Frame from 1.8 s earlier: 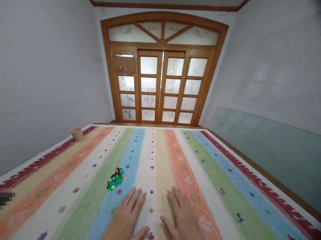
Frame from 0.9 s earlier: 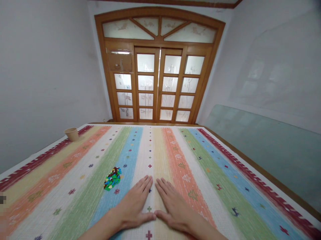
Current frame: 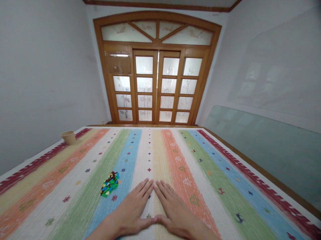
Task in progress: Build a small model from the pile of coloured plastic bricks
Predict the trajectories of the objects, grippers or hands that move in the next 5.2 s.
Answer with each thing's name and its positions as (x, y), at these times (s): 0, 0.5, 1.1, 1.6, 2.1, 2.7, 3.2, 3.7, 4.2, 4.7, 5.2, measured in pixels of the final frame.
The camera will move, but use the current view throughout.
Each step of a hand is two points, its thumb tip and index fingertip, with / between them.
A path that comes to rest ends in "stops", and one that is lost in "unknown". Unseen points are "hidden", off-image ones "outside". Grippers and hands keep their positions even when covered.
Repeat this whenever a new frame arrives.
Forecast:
pile of coloured plastic bricks: (109, 184) (109, 184) (109, 184) (113, 179) (118, 181) hidden hidden (152, 186) (151, 185) (153, 181) (156, 179)
right hand: (155, 218)/(154, 186) (156, 215)/(154, 187) (162, 203)/(156, 194) (165, 199)/(160, 200) (168, 196)/(162, 194) (169, 192)/(163, 192) (170, 192)/(164, 191) (166, 200)/(161, 186) (156, 198)/(155, 174) (156, 187)/(152, 173) (164, 224)/(158, 197)

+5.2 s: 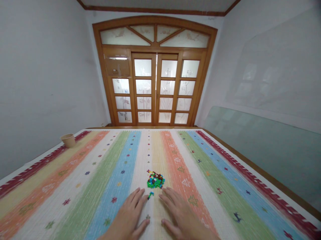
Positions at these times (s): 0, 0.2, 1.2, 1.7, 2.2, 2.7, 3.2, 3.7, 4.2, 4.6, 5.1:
green plastic brick: hidden hidden hidden hidden hidden hidden hidden (160, 181) (167, 174) (171, 172) (173, 173)
left hand: (145, 219)/(150, 196) (145, 218)/(151, 198) (142, 184)/(145, 187) (142, 185)/(146, 187) (146, 187)/(150, 185) (147, 186)/(150, 187) (151, 188)/(153, 191) (148, 187)/(151, 187) (148, 188)/(150, 191) stops
right hand: (164, 225)/(158, 198) (165, 226)/(159, 203) (150, 201)/(149, 195) (153, 190)/(151, 193) (159, 188)/(156, 187) (157, 190)/(153, 188) (156, 188)/(153, 188) (160, 183)/(158, 184) (170, 175)/(167, 175) (174, 173)/(171, 173) (175, 173)/(172, 173)

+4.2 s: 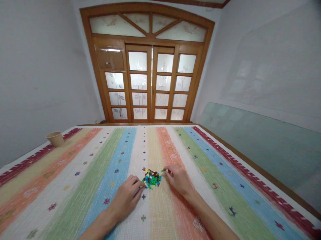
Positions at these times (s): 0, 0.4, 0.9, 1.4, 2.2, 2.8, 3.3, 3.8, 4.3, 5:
green plastic brick: (163, 171) (167, 170) stops
right hand: (166, 172)/(163, 172) (170, 170)/(168, 170) (171, 170)/(169, 170) (172, 170)/(169, 170) (153, 191)/(151, 189) (152, 192)/(150, 190) (152, 193)/(150, 192) (155, 188)/(151, 188) (170, 171)/(167, 170) (175, 169)/(173, 170)

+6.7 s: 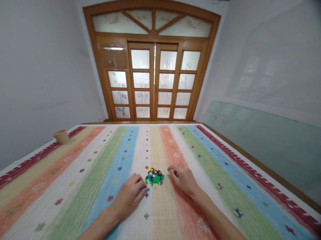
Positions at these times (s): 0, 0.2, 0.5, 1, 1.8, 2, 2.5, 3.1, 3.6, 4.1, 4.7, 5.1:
blue plastic brick: (148, 189) (148, 189) (148, 189) (148, 189) (149, 190) (150, 192) (163, 180) (173, 177) (174, 178) hidden hidden hidden
right hand: (170, 172)/(167, 172) (166, 176)/(163, 177) (162, 183)/(159, 183) (159, 188)/(155, 190) (153, 194)/(150, 189) (152, 196)/(150, 192) (165, 182)/(163, 181) (175, 178)/(173, 178) (176, 180)/(174, 179) (175, 179)/(174, 179) (164, 184)/(163, 184) (163, 184)/(162, 182)

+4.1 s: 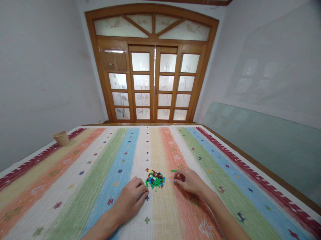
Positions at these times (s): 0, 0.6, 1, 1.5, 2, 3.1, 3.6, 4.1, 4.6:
left hand: (146, 192)/(148, 196) (146, 191)/(150, 190) (146, 190)/(150, 191) (145, 190)/(152, 187) (146, 190)/(151, 191) (146, 191)/(148, 194) (146, 190)/(148, 191) (146, 192)/(149, 195) (147, 193)/(151, 194)
right hand: (176, 182)/(174, 181) (165, 187)/(164, 187) (163, 186)/(163, 185) (164, 186)/(163, 185) (162, 190)/(161, 189) (160, 193)/(156, 193) (160, 194)/(156, 193) (160, 195)/(156, 193) (156, 199)/(152, 197)

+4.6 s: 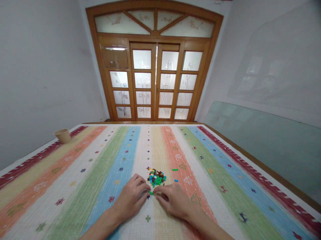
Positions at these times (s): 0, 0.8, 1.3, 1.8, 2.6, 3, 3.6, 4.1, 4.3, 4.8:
long light green plastic brick: (151, 193) (153, 195) (153, 197) (154, 201) (156, 205) stops
right hand: (157, 197)/(153, 196) (158, 199)/(155, 200) (159, 200)/(156, 200) (160, 202)/(156, 203) (158, 198)/(152, 193) (159, 195)/(153, 188) (159, 196)/(153, 194) (159, 195)/(153, 189) (159, 195)/(153, 191) (159, 196)/(153, 191)

